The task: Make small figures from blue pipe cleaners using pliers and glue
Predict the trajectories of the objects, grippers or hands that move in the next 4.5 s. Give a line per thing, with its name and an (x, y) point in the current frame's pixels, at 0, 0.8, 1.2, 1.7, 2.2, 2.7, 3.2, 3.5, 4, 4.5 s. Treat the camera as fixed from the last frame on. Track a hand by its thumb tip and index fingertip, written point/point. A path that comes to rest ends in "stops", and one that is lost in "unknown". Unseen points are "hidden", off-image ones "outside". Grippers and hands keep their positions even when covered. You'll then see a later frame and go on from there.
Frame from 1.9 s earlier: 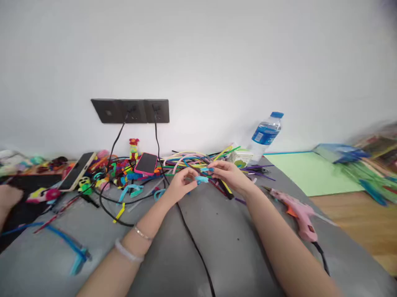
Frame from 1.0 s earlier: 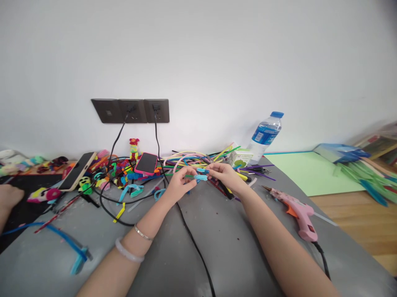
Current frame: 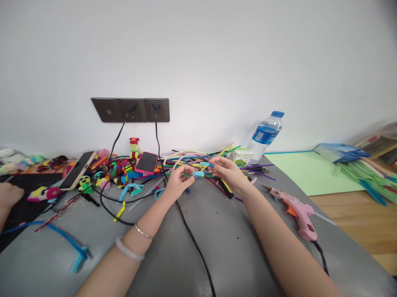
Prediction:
right hand: (210, 164)/(210, 163) (204, 168)/(206, 170) (202, 170)/(204, 172) (205, 168)/(205, 168) (200, 173)/(201, 175) stops

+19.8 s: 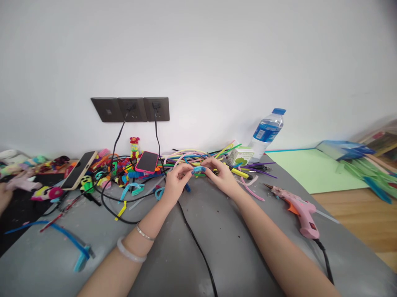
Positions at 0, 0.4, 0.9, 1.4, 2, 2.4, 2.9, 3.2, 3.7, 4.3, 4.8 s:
pink hot glue gun: (300, 206) (300, 206) (300, 206) (300, 206) (300, 206) (300, 206) (300, 206) (300, 206) (297, 205) (303, 195) (251, 148)
right hand: (204, 168)/(201, 167) (206, 170)/(202, 169) (205, 171)/(202, 170) (201, 168)/(200, 166) (201, 169)/(198, 167) (202, 169)/(198, 167) (202, 170)/(198, 166) (217, 156)/(215, 155) (306, 208)/(315, 220) (289, 204)/(290, 207) (242, 168)/(238, 167)

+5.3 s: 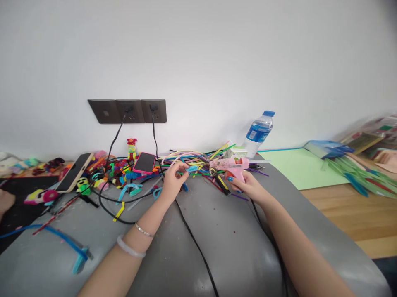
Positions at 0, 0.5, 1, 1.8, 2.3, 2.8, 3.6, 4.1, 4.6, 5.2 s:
pink hot glue gun: (233, 166) (225, 170) (226, 170) (230, 168) (294, 165) (301, 202) (288, 200) (280, 196) stops
right hand: (227, 177)/(230, 182) (223, 180)/(230, 190) (221, 180)/(231, 190) (224, 179)/(229, 186) (284, 173)/(288, 186) (304, 204)/(302, 213) (281, 209)/(298, 216) (283, 203)/(289, 207) (251, 186)/(251, 186) (203, 174)/(201, 169)

